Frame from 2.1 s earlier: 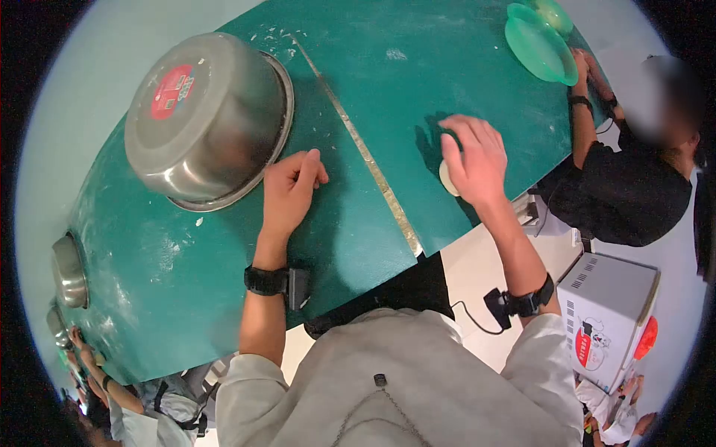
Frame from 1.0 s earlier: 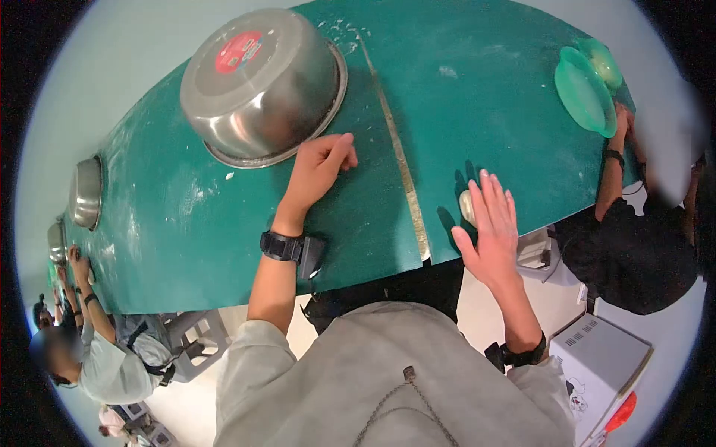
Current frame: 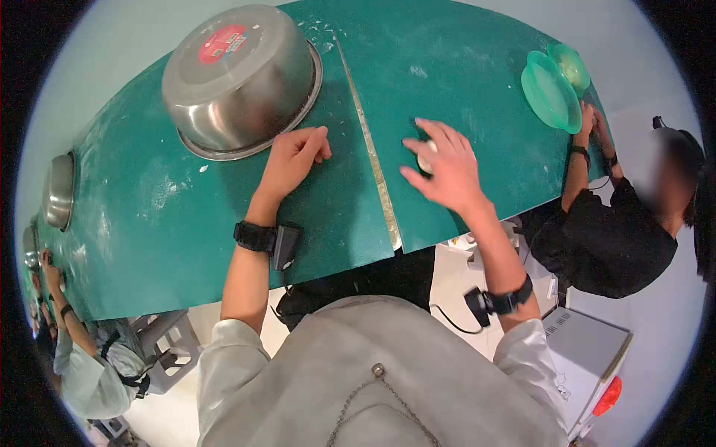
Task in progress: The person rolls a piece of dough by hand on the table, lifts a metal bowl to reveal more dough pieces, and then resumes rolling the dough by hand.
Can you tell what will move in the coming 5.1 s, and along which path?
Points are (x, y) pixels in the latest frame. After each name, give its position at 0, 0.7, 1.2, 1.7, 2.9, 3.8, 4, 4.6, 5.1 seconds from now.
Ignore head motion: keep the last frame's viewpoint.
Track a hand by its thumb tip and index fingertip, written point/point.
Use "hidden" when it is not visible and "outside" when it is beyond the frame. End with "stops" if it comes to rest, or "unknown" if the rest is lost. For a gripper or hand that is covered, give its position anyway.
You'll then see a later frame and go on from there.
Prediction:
piece of white dough: (428, 156) (441, 185) (452, 182) (429, 200) (431, 187) (435, 171) (436, 168) (440, 178) (437, 166)
right hand: (414, 155)/(418, 132) (421, 131)/(437, 148) (474, 153)/(469, 141) (424, 195)/(427, 185) (414, 199)/(431, 175) (415, 149)/(434, 163) (412, 128)/(427, 142) (449, 166)/(448, 163) (436, 128)/(438, 127)

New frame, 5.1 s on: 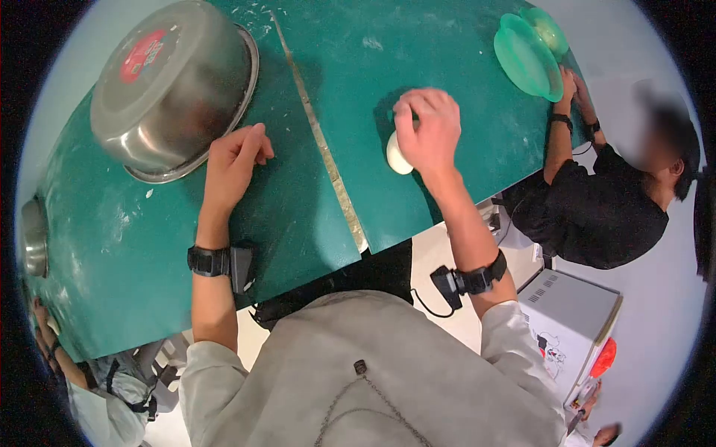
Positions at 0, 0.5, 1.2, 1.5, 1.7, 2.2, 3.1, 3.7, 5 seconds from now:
piece of white dough: (401, 153) (394, 135) (398, 164) (379, 129) (372, 120) (386, 146) (399, 157) (397, 171) (394, 142)
right hand: (395, 109)/(399, 107) (381, 75)/(390, 54) (388, 106)/(399, 84) (342, 42)/(348, 31) (328, 38)/(335, 25) (397, 79)/(382, 77) (387, 106)/(395, 115) (399, 161)/(403, 154) (380, 130)/(396, 130)

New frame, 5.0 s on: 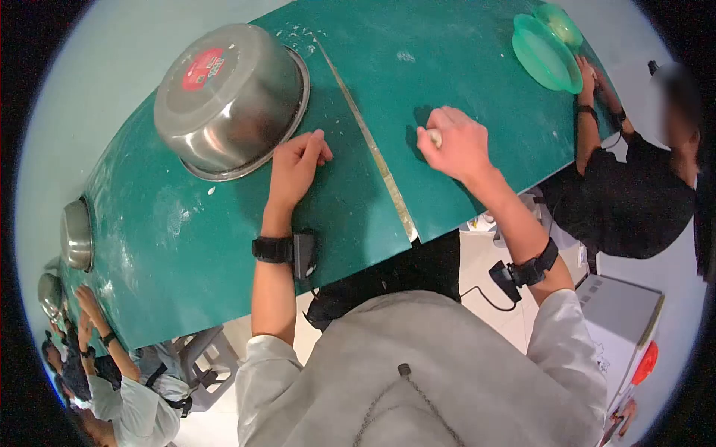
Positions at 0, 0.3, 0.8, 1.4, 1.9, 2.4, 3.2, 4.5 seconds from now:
piece of white dough: (434, 139) (424, 125) (444, 137) (448, 138) (451, 140) (455, 161) (435, 143) (423, 140)
right hand: (420, 129)/(434, 128) (408, 102)/(422, 107) (422, 140)/(428, 129) (415, 145)/(426, 150) (459, 94)/(443, 104) (460, 141)/(461, 146) (424, 119)/(422, 102) (423, 128)/(424, 109)

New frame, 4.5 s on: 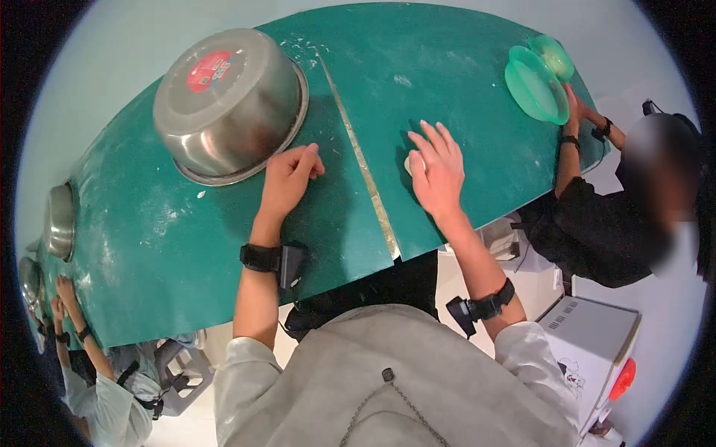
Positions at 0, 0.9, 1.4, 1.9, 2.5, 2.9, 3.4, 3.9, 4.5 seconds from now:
piece of white dough: (412, 164) (433, 146) (413, 156) (403, 183) (406, 161) (405, 183) (395, 139) (399, 142) (433, 169)
right hand: (413, 153)/(415, 135) (372, 108)/(390, 79) (412, 167)/(405, 146) (390, 144)/(404, 151) (409, 142)/(406, 135) (408, 170)/(414, 166) (380, 82)/(386, 84) (396, 84)/(389, 84) (423, 162)/(427, 145)

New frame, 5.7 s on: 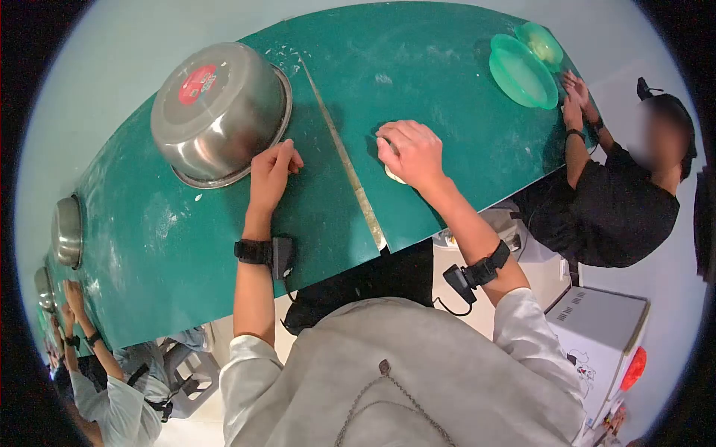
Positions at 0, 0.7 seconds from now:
right hand: (379, 139)/(385, 139) (369, 131)/(377, 120)

